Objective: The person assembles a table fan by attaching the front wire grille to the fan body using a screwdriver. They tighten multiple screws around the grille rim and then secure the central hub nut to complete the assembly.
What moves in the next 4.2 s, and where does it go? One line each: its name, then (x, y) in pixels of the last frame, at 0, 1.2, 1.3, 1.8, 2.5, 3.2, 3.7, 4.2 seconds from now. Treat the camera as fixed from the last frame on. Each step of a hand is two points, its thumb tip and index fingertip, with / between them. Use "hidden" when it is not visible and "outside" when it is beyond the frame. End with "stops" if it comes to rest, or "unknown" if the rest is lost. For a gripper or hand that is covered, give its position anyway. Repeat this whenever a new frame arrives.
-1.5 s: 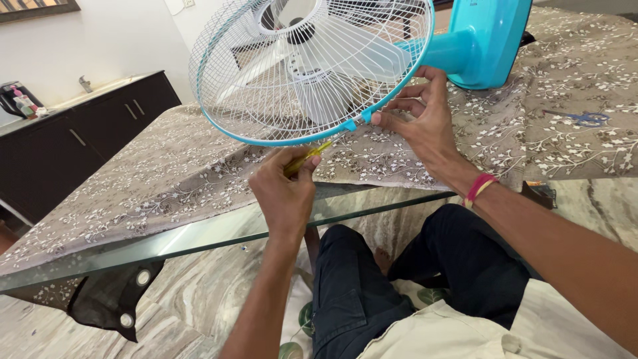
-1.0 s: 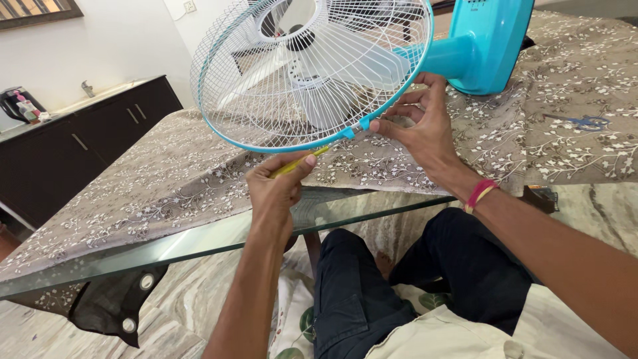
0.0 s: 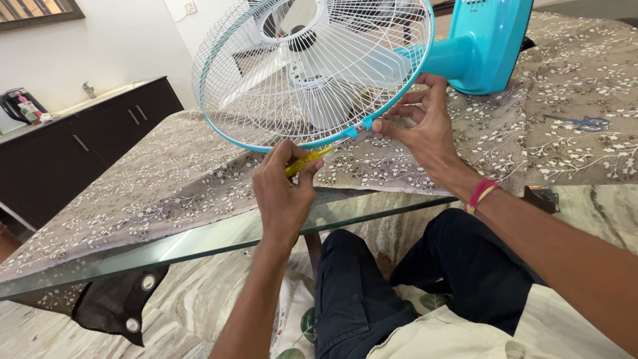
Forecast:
left hand: (320, 157)/(301, 162) (309, 157)/(308, 146) (311, 158)/(307, 147) (314, 157)/(308, 159) (311, 159)/(322, 171) (326, 158)/(317, 156) (325, 163)/(321, 158) (323, 165)/(324, 172)
right hand: (372, 128)/(411, 80) (372, 131)/(412, 82) (372, 131)/(412, 82) (371, 130)/(411, 81) (375, 123)/(412, 81) (378, 114)/(414, 79) stops

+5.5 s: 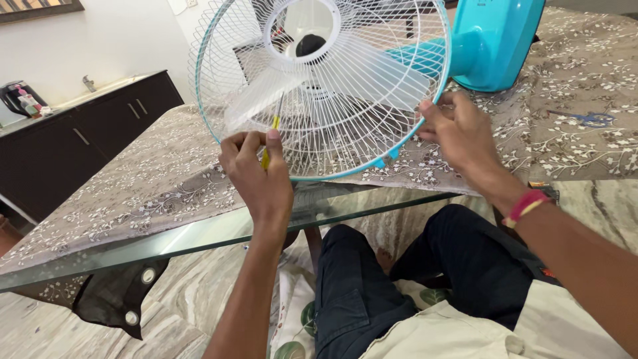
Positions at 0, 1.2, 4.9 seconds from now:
yellow screwdriver: (272, 133) (352, 69) hidden
left hand: (274, 133)/(273, 147) (339, 62)/(348, 72) (347, 46)/(336, 20)
right hand: (424, 102)/(431, 102) (360, 55)/(351, 43) unknown

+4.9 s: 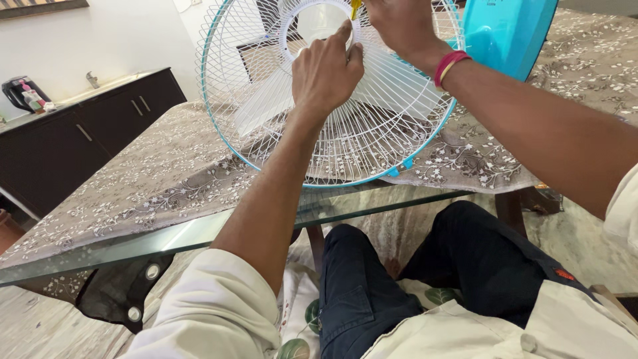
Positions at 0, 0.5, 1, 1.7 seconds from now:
left hand: (355, 47)/(345, 20) (358, 44)/(349, 31) (292, 82)/(267, 64) (229, 114)/(229, 126)

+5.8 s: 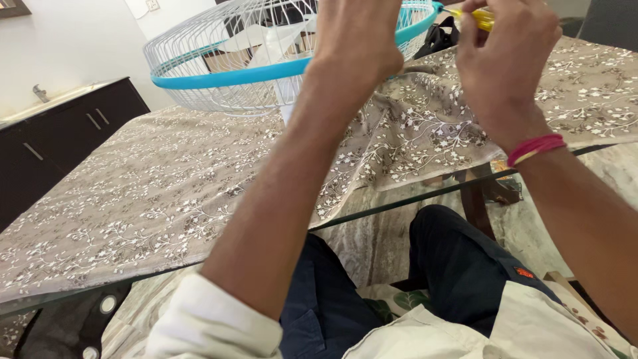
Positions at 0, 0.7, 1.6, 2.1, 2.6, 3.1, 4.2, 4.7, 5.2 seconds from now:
turquoise table fan with white wire grille: (291, 55) (290, 53) (285, 56) (286, 57) (287, 57) (284, 58) (282, 60) (279, 58) (273, 55)
yellow screwdriver: (473, 17) (455, 22) (441, 31) (442, 28) (439, 25) (441, 32) (433, 25) (435, 38) (430, 13)
left hand: (381, 57)/(380, 18) (356, 57)/outside (369, 71)/(368, 14) (372, 74)/(371, 10) (372, 70)/(371, 22) (369, 67)/(370, 35) (368, 68)/(363, 34) (371, 68)/(367, 25) (357, 71)/(347, 38)
right hand: (466, 13)/(474, 13) (459, 31)/(474, 19) (451, 32)/(451, 47) (449, 33)/(460, 25) (449, 22)/(472, 12) (446, 26)/(437, 37) (441, 28)/(440, 25) (437, 20)/(432, 29) (436, 19)/(436, 19)

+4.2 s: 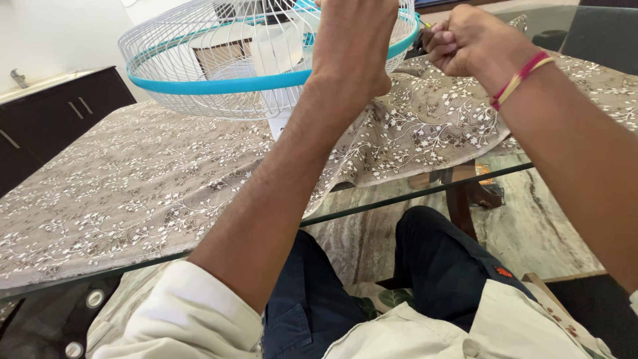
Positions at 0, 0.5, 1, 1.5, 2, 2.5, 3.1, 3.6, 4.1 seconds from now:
turquoise table fan with white wire grille: (279, 56) (276, 53) (270, 50) (267, 51) (271, 52) (270, 57) (264, 54) (271, 55) (271, 55)
yellow screwdriver: (429, 28) (430, 41) (426, 15) (418, 15) (421, 17) (415, 19) (416, 21) stops
left hand: (364, 67)/(361, 33) (367, 68)/(365, 25) (354, 70)/(344, 37) (351, 72)/(340, 39) (350, 64)/(347, 37) (352, 64)/(349, 33) (349, 65)/(343, 36) (354, 66)/(351, 28) (356, 70)/(344, 36)
right hand: (437, 31)/(435, 28) (433, 22)/(427, 31) (432, 21)/(431, 22) (422, 23)/(429, 26) (424, 26)/(438, 35) (420, 21)/(417, 33) (421, 3)/(426, 13) (418, 24)/(416, 35) (423, 32)/(428, 32)

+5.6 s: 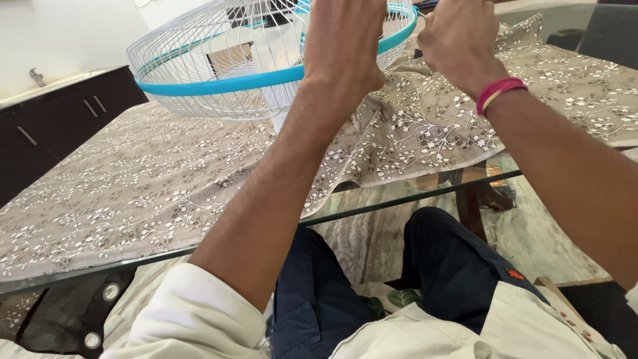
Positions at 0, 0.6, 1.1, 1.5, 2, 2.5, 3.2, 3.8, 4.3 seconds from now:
turquoise table fan with white wire grille: (278, 53) (275, 55) (279, 55) (277, 56) (279, 54) (277, 56) (300, 62) (307, 74) (346, 91)
yellow screwdriver: (425, 17) (416, 20) (434, 39) (420, 28) (431, 32) (420, 27) (463, 44) hidden hidden
left hand: (365, 66)/(359, 32) (359, 63)/(353, 29) (366, 70)/(359, 30) (359, 60)/(359, 16) (364, 66)/(359, 18) (358, 69)/(357, 23) (292, 117)/(299, 28) (259, 156)/(264, 80) (235, 147)/(269, 113)
right hand: (438, 21)/(446, 38) (436, 10)/(441, 17) (423, 24)/(427, 31) (428, 24)/(427, 36) (423, 17)/(423, 27) (425, 27)/(420, 41) (436, 22)/(437, 35) (447, 34)/(457, 38) (486, 23)/(496, 30)

